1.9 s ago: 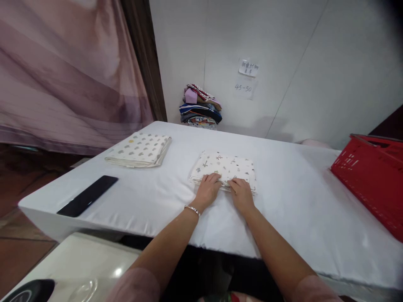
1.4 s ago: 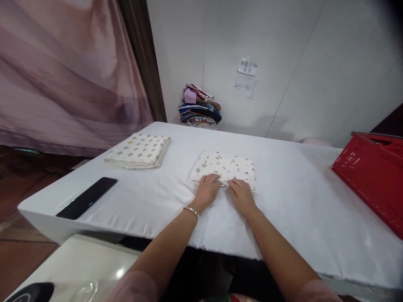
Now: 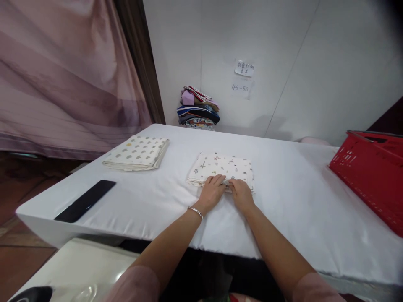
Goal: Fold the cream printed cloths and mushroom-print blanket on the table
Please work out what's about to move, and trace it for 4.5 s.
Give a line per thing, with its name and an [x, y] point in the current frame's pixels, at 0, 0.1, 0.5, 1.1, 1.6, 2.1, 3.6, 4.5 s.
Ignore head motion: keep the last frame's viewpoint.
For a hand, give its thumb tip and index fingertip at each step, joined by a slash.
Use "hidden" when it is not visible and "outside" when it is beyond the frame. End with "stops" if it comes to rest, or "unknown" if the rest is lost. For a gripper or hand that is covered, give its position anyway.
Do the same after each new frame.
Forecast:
left hand: [225, 188]/[226, 189] [226, 187]/[227, 188] [226, 189]/[227, 191] [222, 189]/[225, 188] [192, 183]/[195, 179] [190, 183]/[196, 178] [190, 171]/[191, 174] [194, 173]/[192, 175]
right hand: [232, 185]/[228, 182] [232, 185]/[228, 182] [232, 188]/[227, 184] [233, 189]/[227, 184] [232, 189]/[227, 185] [236, 192]/[232, 186] [254, 179]/[256, 188] [249, 179]/[257, 187]

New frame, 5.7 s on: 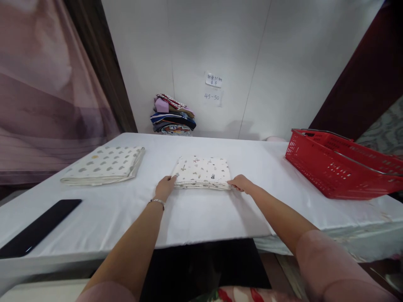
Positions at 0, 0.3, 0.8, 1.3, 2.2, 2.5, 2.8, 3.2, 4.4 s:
folded cream cloth with small mixed prints: [202, 172] [202, 172] [202, 172] [204, 179] [204, 178] [205, 178] [202, 180] [203, 181] [204, 182]
left hand: [176, 176]/[174, 180] [176, 177]/[174, 180] [175, 175]/[173, 179] [180, 189]/[174, 186] [200, 196]/[197, 184] [201, 193]/[196, 184] [200, 194]/[194, 184] [201, 191]/[195, 184] [194, 174]/[186, 168]
right hand: [227, 184]/[234, 185] [228, 182]/[234, 183] [227, 183]/[232, 188] [229, 182]/[234, 184] [213, 196]/[211, 182] [213, 197]/[211, 183] [211, 175]/[210, 171] [214, 175]/[215, 168] [207, 167]/[210, 161]

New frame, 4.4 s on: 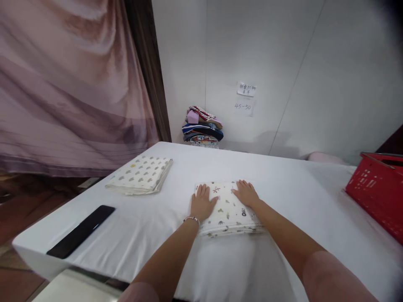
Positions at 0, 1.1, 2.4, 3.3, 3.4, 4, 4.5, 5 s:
left hand: [216, 197]/[208, 187] [214, 197]/[208, 187] [221, 226]/[222, 222] [219, 224]/[219, 225] [219, 224]/[219, 225] [220, 226]/[221, 228] stops
right hand: [232, 189]/[235, 181] [226, 201]/[227, 191] [268, 223]/[262, 213] [268, 223]/[261, 214] [268, 222]/[261, 214] [271, 223]/[264, 218] stops

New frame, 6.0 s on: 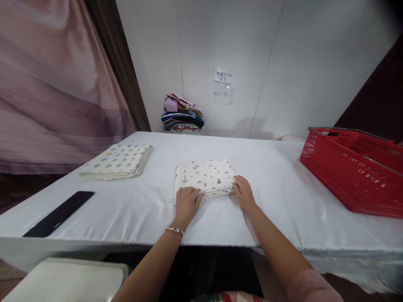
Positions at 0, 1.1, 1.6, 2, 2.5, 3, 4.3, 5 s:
left hand: [201, 194]/[202, 192] [208, 189]/[209, 192] [209, 192]/[210, 194] [207, 194]/[207, 197] [179, 207]/[184, 198] [176, 201]/[182, 197] [193, 190]/[191, 183] [197, 173]/[191, 168]
right hand: [236, 186]/[233, 186] [232, 187]/[228, 186] [233, 188]/[229, 189] [232, 189]/[231, 189] [230, 194]/[227, 187] [230, 195]/[225, 189] [214, 175]/[212, 169] [215, 173]/[217, 167]

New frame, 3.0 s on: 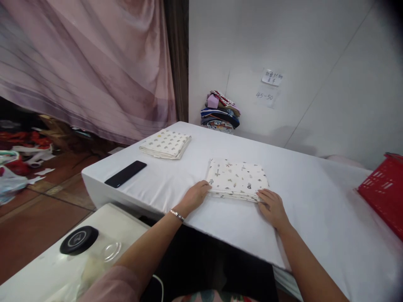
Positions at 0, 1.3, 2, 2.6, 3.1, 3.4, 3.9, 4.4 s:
left hand: [208, 190]/[213, 188] [225, 185]/[223, 177] [231, 170]/[225, 163] [225, 169]/[219, 162] [224, 169]/[218, 161] unknown
right hand: [260, 202]/[256, 194] [248, 176]/[246, 169] [246, 175]/[249, 169] [239, 167]/[241, 161] [241, 170]/[243, 164] [254, 174]/[256, 168] [257, 180]/[258, 172] [265, 193]/[267, 185]

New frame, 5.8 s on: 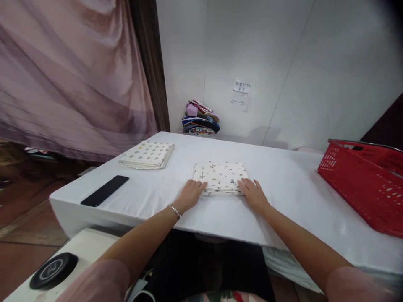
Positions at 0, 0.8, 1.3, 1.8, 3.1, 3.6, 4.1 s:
folded cream cloth with small mixed prints: [220, 178] [221, 176] [222, 172] [220, 193] hidden [219, 194] [218, 193]
left hand: [197, 191]/[207, 184] [194, 181]/[204, 170] [194, 173]/[201, 159] [193, 164]/[196, 165] unknown
right hand: [250, 193]/[238, 182] [242, 191]/[230, 178] [253, 179]/[244, 166] [242, 167]/[242, 157] unknown

